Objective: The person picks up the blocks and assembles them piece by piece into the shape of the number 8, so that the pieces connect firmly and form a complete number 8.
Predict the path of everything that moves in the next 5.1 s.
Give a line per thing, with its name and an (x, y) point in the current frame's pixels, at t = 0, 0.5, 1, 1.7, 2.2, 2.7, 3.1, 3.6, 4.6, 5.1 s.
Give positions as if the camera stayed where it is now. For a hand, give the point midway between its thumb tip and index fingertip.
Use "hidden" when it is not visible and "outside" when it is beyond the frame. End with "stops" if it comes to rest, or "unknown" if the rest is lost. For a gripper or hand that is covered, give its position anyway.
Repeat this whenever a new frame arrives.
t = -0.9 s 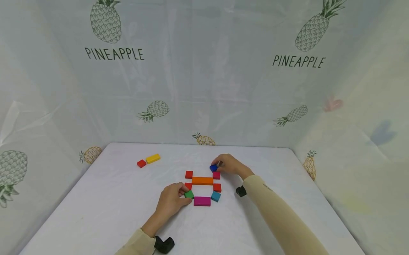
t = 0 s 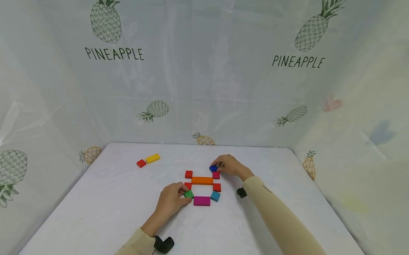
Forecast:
small red block: (141, 163) (141, 163) (141, 163) (141, 163) (141, 163) (141, 163) (141, 163) (142, 163) (145, 160) (163, 157)
left hand: (190, 199) (190, 200) (190, 200) (191, 200) (175, 191) (149, 170) (140, 167) (139, 167) (144, 164) (161, 162)

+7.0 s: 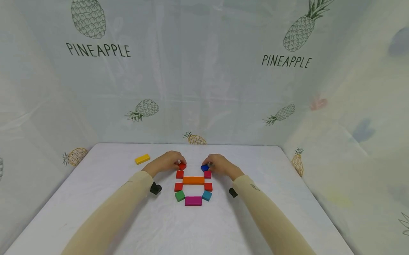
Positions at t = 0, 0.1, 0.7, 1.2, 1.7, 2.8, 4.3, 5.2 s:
left hand: (183, 169) (183, 169) (184, 170) (184, 170) (185, 170) (179, 166) (146, 159) (144, 161)

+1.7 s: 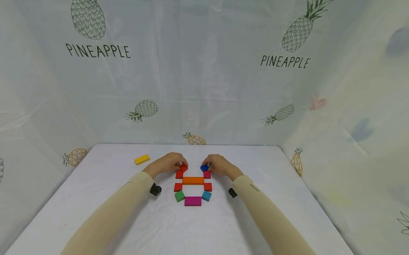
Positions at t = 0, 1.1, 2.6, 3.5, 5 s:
long yellow block: (142, 159) (142, 159) (143, 158) (143, 158) (183, 157)
left hand: (184, 170) (178, 166) (146, 159) (143, 161) (185, 160)

